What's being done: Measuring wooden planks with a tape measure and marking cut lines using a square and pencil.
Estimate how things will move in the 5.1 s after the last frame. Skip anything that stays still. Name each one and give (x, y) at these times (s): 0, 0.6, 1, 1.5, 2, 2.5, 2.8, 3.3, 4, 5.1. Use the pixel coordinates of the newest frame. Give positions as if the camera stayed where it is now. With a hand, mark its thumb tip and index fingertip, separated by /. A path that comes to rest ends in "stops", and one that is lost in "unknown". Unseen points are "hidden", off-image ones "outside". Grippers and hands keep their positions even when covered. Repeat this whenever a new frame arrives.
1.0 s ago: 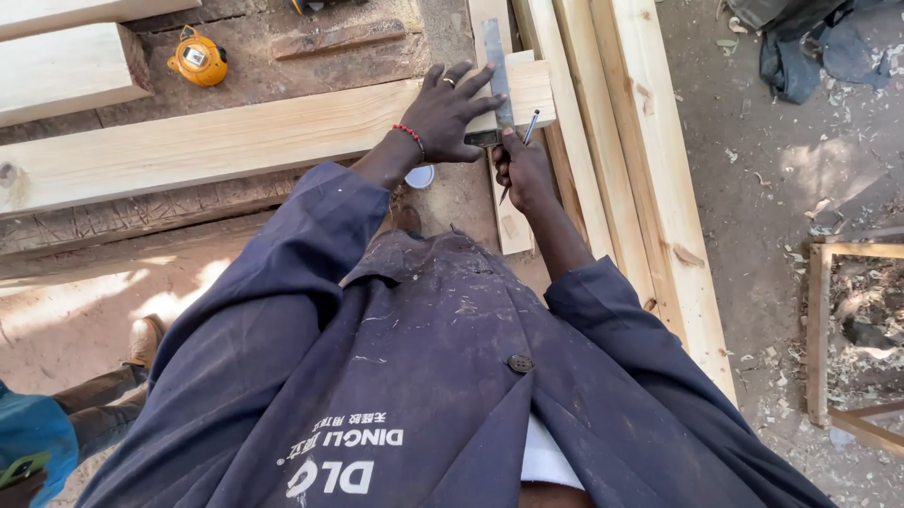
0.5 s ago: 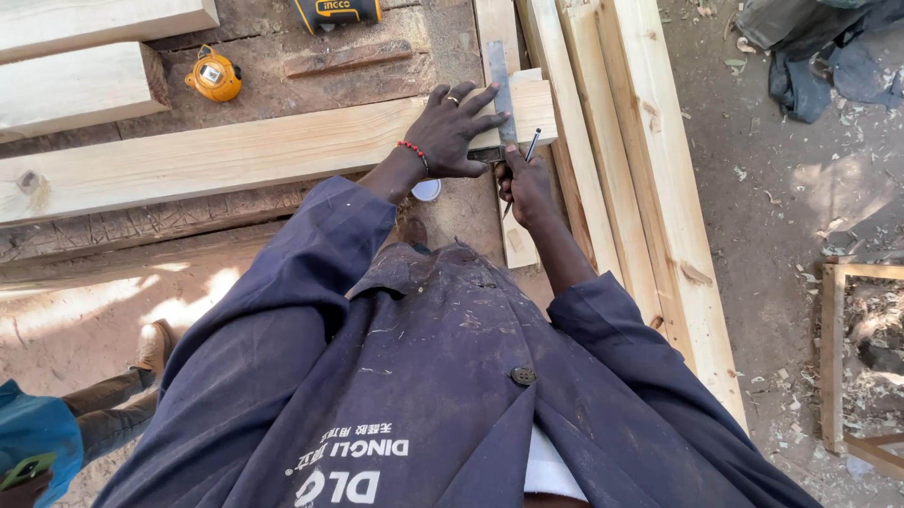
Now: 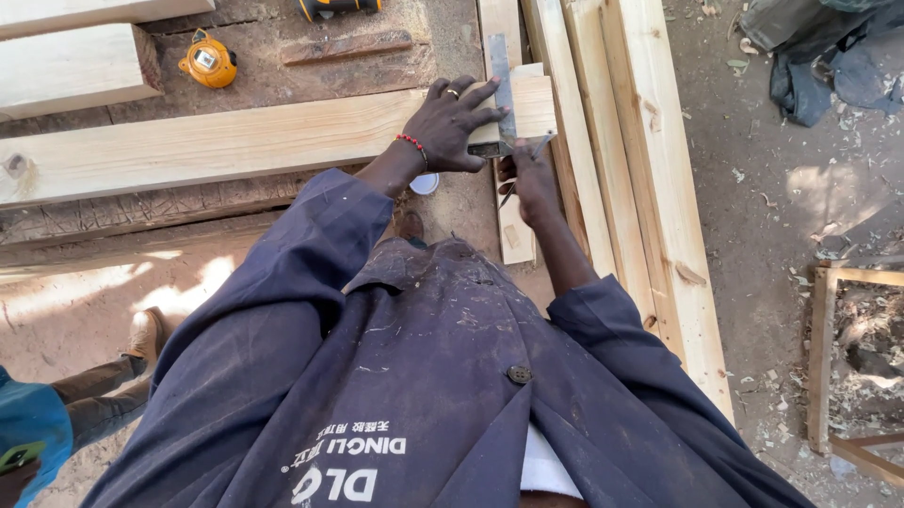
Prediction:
long pale wooden plank with a dark knot: (277, 140) (277, 140) (277, 140) (277, 140) (254, 142) (243, 123) (241, 146) (252, 138) stops
metal try square with black handle: (503, 103) (499, 104) (497, 103) (497, 99) (547, 159) (582, 159) (531, 101) (468, 76) (468, 69) (466, 61)
thin silver pencil: (527, 167) (543, 153) (542, 130) (558, 145) (553, 222) (578, 230) (555, 200) (514, 147) (550, 137) (508, 113)
left hand: (481, 166)/(506, 115) (477, 164)/(500, 115) (474, 162)/(497, 116) (475, 158)/(494, 117) (502, 106)/(488, 82) (498, 92)/(490, 69) (474, 123)/(473, 66) (461, 130)/(475, 105) stops
right hand: (520, 140)/(506, 156) (528, 138)/(523, 142) (524, 114)/(526, 124) (528, 141)/(529, 153) (542, 193)/(531, 199) (573, 204)/(558, 208) (529, 149)/(518, 156) (504, 116)/(484, 138) (555, 119)/(533, 124) (493, 104)/(488, 99)

